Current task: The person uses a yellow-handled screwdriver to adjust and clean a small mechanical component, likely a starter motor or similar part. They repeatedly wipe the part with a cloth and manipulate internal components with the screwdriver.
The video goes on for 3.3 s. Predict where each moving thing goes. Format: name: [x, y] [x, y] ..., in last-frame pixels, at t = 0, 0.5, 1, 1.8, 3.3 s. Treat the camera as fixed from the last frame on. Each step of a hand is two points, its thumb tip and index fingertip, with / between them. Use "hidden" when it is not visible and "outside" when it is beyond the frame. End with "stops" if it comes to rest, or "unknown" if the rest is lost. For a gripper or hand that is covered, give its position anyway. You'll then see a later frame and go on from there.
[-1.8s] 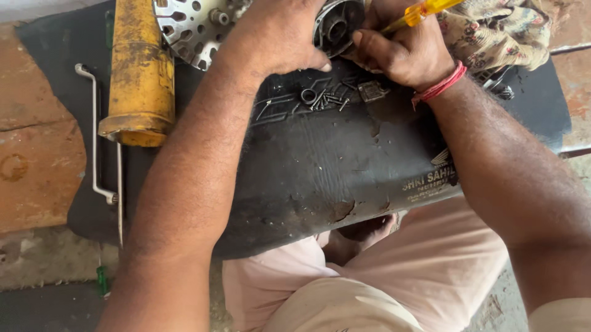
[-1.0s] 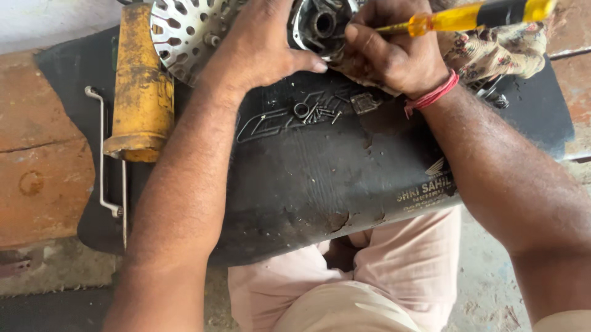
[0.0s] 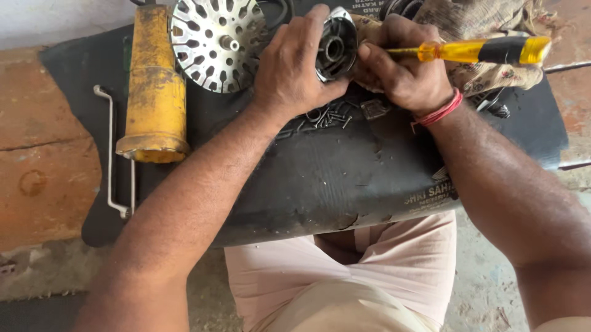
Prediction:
yellow-handled screwdriver: [452, 52] [450, 58] [454, 37] [454, 39] [450, 34]
floral cloth rag: [476, 32] [476, 32] [476, 32] [476, 32] [470, 69]
left hand: [342, 73]/outside [346, 65]/outside [343, 74]/outside [344, 70]/[337, 11] unknown
right hand: [361, 46]/[371, 53] [369, 42]/[375, 51] [375, 32]/[375, 42] [375, 34]/[369, 40] [390, 23]/[383, 39]

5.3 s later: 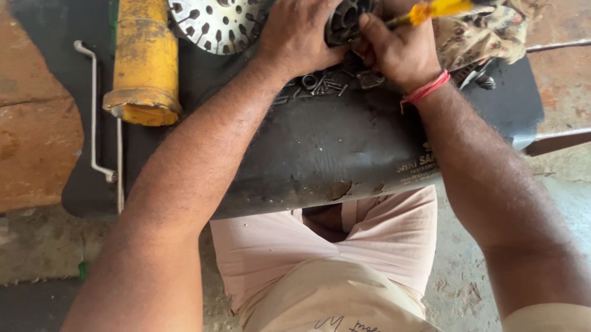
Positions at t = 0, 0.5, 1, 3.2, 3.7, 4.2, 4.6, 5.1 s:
yellow-handled screwdriver: [436, 7] [454, 8] [452, 27] [485, 42] [482, 46] [490, 37] [445, 35] [436, 30]
round metal gear housing: hidden hidden [346, 18] [339, 11] [354, 10] [335, 13] [339, 22] [341, 22]
floral cloth rag: [476, 35] [476, 35] [476, 35] [397, 37] [398, 43] [399, 37] [468, 51] [468, 51]
right hand: [370, 14]/[371, 26] [385, 5]/[381, 14] [376, 10]/[375, 20] outside/[419, 8] [425, 3]/[423, 15] [416, 0]/[409, 13] [374, 30]/[377, 31] [367, 29]/[368, 31]

